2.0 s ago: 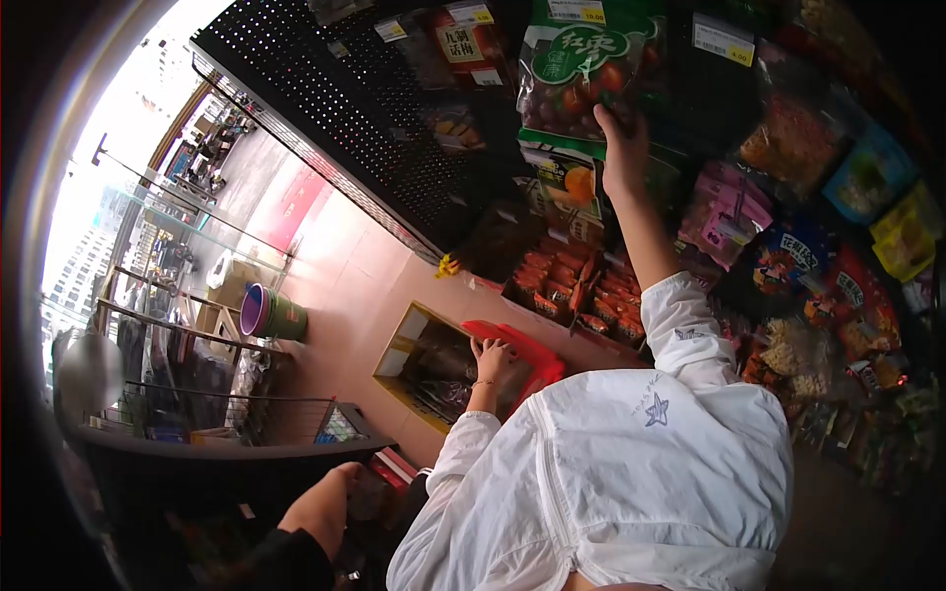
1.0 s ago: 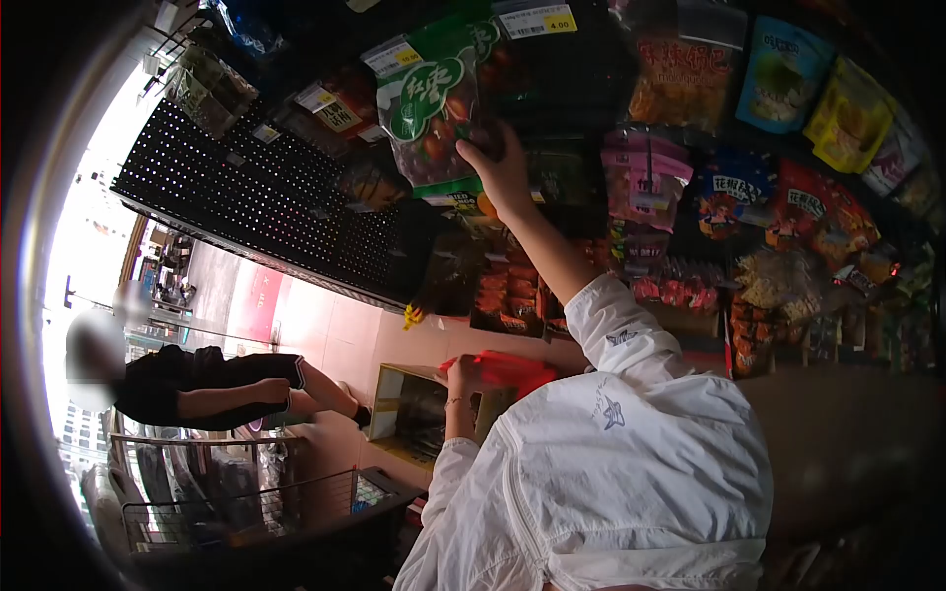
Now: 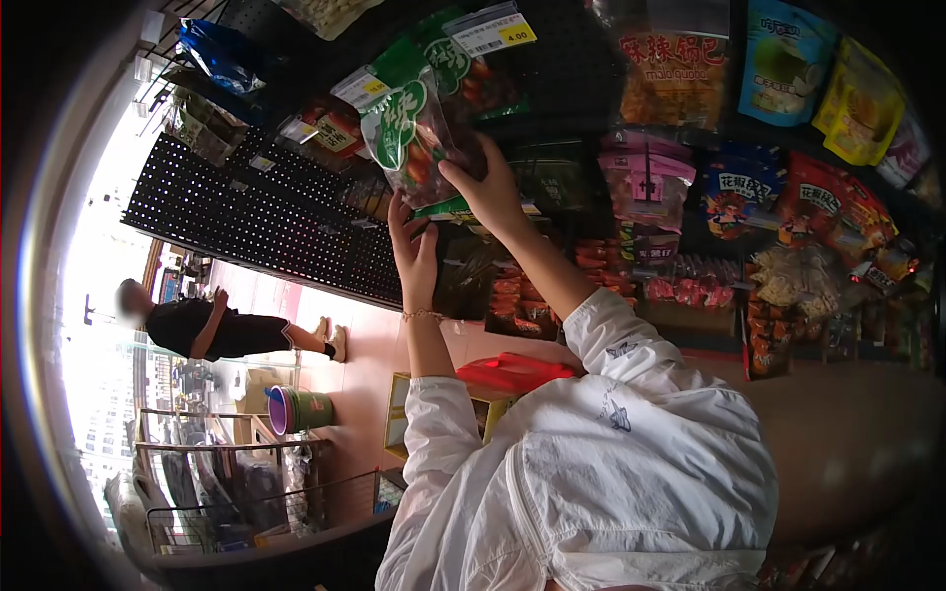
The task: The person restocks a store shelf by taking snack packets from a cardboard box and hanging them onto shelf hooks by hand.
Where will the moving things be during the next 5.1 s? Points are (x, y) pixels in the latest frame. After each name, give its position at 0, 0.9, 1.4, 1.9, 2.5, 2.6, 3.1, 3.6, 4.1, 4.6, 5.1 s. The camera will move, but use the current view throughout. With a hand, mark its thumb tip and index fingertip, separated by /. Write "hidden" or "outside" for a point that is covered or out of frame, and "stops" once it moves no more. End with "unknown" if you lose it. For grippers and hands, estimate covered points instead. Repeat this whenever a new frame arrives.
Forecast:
green bag of red dates: (414, 136) (447, 81) (451, 75) stops
clear bag of dried plums: hidden hidden hidden hidden hidden hidden hidden hidden hidden (292, 407) (332, 424)
left hand: (434, 227)/(402, 194) (448, 99)/(424, 74) (464, 147)/(467, 136) (438, 301)/(438, 293) (500, 462)/(477, 466) (499, 461)/(477, 465) (487, 455)/(485, 461) (475, 429)/(478, 438) (483, 413)/(486, 419) (329, 452)/(337, 448) (370, 492)/(375, 488)
right hand: (444, 165)/(461, 134) (463, 119)/(485, 100) (483, 97)/(490, 89) (477, 186)/(470, 187) (498, 422)/(484, 409) (494, 420)/(481, 410) (502, 386)/(501, 385) (545, 354)/(546, 351) (582, 358)/(582, 354) (513, 374)/(512, 363) (424, 415)/(403, 403)

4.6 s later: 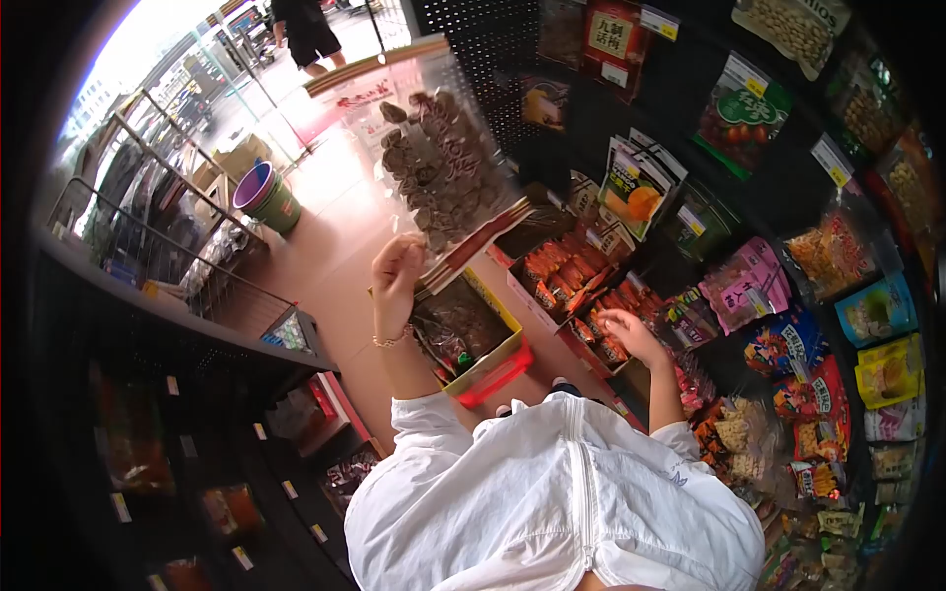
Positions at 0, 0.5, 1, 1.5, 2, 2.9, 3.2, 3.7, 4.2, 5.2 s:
clear bag of dried plums: (429, 165) (468, 217) (504, 241) (506, 214) (521, 135) (515, 30) (511, 31) (527, 29) (561, 32) (566, 32)
left hand: (416, 245)/(427, 250) (430, 326)/(439, 325) (444, 313)/(451, 308) (445, 285)/(452, 282) (479, 198)/(466, 174) (489, 183)/(491, 180) (490, 182)/(492, 181) (483, 192)/(484, 191) (476, 205)/(477, 204) (427, 310)/(427, 306)
right hand: (607, 323)/(601, 314) (575, 294)/(552, 267) (545, 335)/(562, 272) (530, 288)/(551, 232) (545, 176)/(549, 150) (524, 44)/(531, 35) (520, 45)/(531, 37) (527, 37)/(537, 32) (549, 56)/(548, 59) (489, 255)/(486, 260)

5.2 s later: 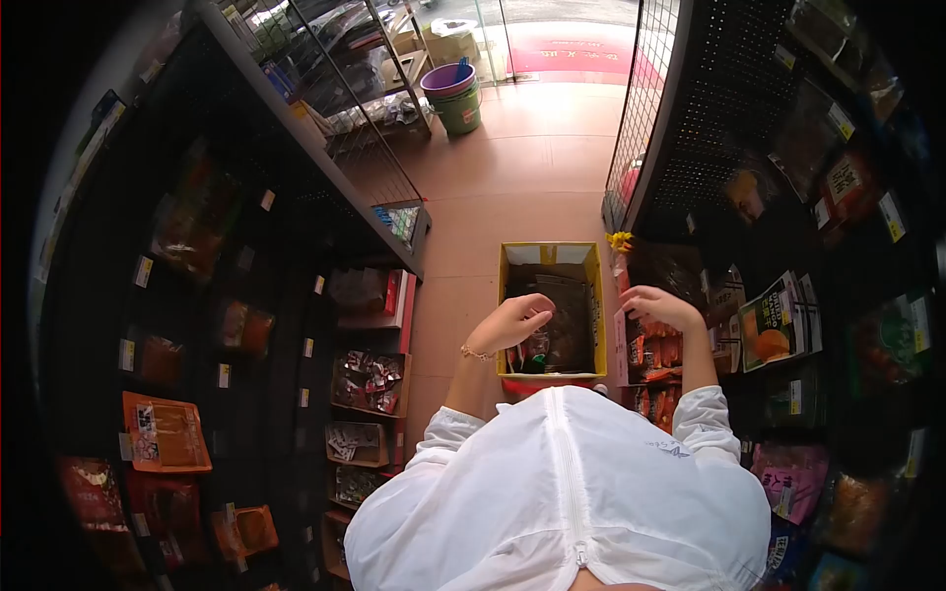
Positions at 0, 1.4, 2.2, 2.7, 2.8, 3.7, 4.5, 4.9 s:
left hand: (550, 314)/(551, 309) (511, 381)/(507, 375) (579, 334)/(559, 322) (587, 326)/(587, 331) (589, 325)/(588, 331) (579, 359)/(566, 351) (580, 353)/(566, 356) (574, 352)/(570, 355)
right hand: (631, 302)/(624, 302) (599, 414)/(605, 402) (665, 415)/(668, 409) (685, 430)/(688, 427) (685, 433)/(689, 429) (666, 437)/(671, 433) (676, 439)/(679, 436) (679, 431)/(684, 426)

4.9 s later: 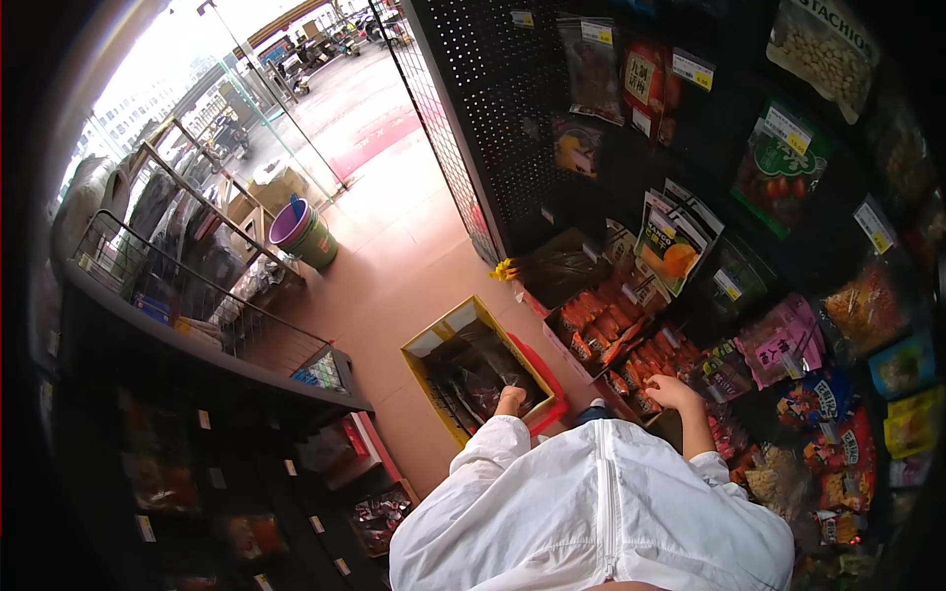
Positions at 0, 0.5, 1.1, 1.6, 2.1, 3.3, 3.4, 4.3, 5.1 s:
clear bag of dried plums: hidden (496, 360) (418, 360) (371, 405) (463, 379) (589, 234) (583, 201) (540, 79) (533, 77)
left hand: (522, 391)/(521, 395) (502, 367)/(502, 371) (395, 399)/(394, 404) (370, 446)/(371, 431) (459, 451)/(443, 400) (538, 407)/(535, 406) (536, 408)/(534, 407) (535, 393)/(535, 403) (534, 393)/(534, 405)
right hand: (647, 391)/(651, 383) (654, 398)/(657, 392) (567, 403)/(562, 382) (498, 468)/(466, 421) (522, 432)/(519, 384) (606, 290)/(603, 274) (600, 254)/(595, 240) (545, 106)/(542, 103) (536, 100)/(536, 99)

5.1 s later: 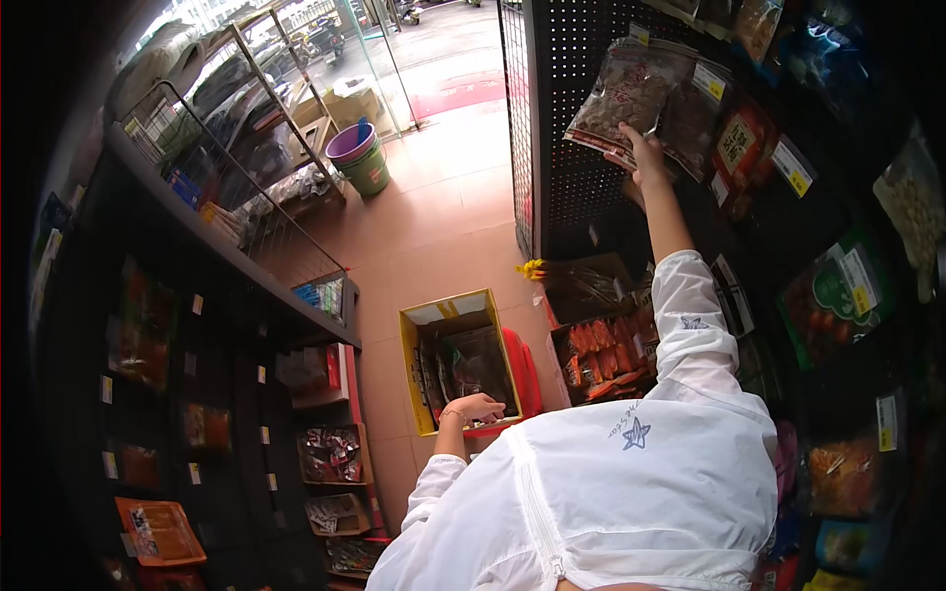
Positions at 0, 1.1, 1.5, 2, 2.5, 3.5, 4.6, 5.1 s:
clear bag of dried plums: (627, 100) (665, 101) (684, 111) stops
green bag of red dates: (470, 365) (470, 365) (470, 365) (470, 365) (470, 365) (474, 370) (676, 426) (756, 412)
left hand: (503, 407)/(500, 417) (501, 406)/(499, 416) (501, 406)/(499, 416) (497, 413)/(495, 419) (469, 428)/(462, 425) (478, 387)/(477, 403) (518, 455)/(522, 447) (495, 430)/(498, 419)
right hand: (621, 126)/(622, 124) (655, 114)/(651, 118) (667, 158)/(670, 155) (537, 353)/(531, 355) (511, 425)/(514, 409) (579, 460)/(582, 452) (597, 468)/(629, 457) (716, 446)/(734, 430)

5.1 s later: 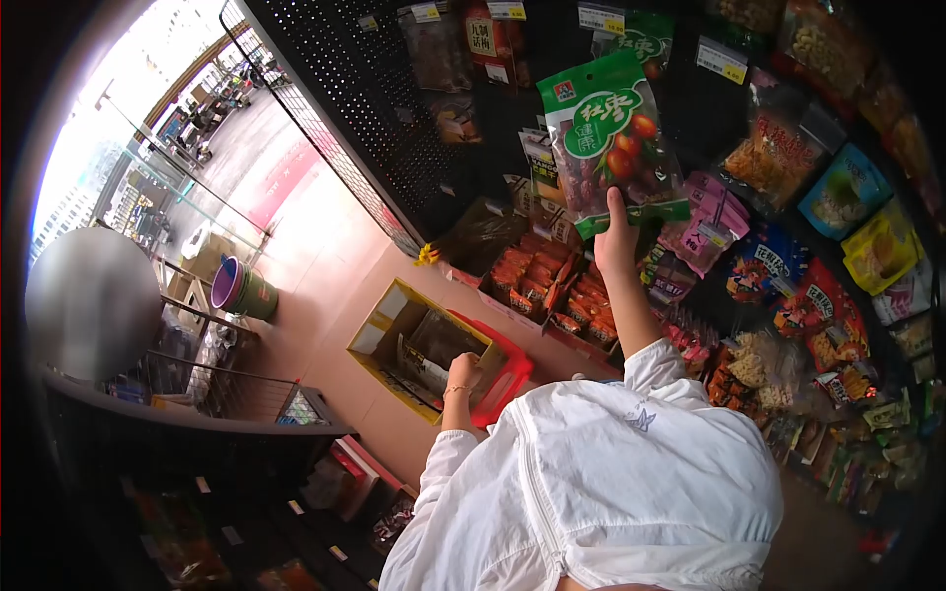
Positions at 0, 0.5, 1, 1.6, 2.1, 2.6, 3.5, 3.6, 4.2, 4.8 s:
green bag of red dates: (610, 145) (621, 102) (624, 91) (628, 91) (626, 89) (636, 65) (621, 69) stops
left hand: (482, 369)/(478, 360) (489, 371)/(479, 367) (486, 368)/(479, 367) (484, 369)/(479, 367) (486, 368)/(479, 365) (486, 370)/(479, 365) (480, 368)/(475, 365) (470, 365)/(469, 363) (459, 374)/(446, 372) (427, 381)/(423, 379)
right hand: (611, 191)/(620, 177) (632, 147)/(633, 134) (629, 126)/(634, 119) (628, 122)/(631, 116) (621, 117)/(627, 113) (628, 80)/(637, 82) (585, 184)/(572, 183) (595, 217)/(584, 218) (665, 274)/(655, 271) (640, 264)/(631, 263)

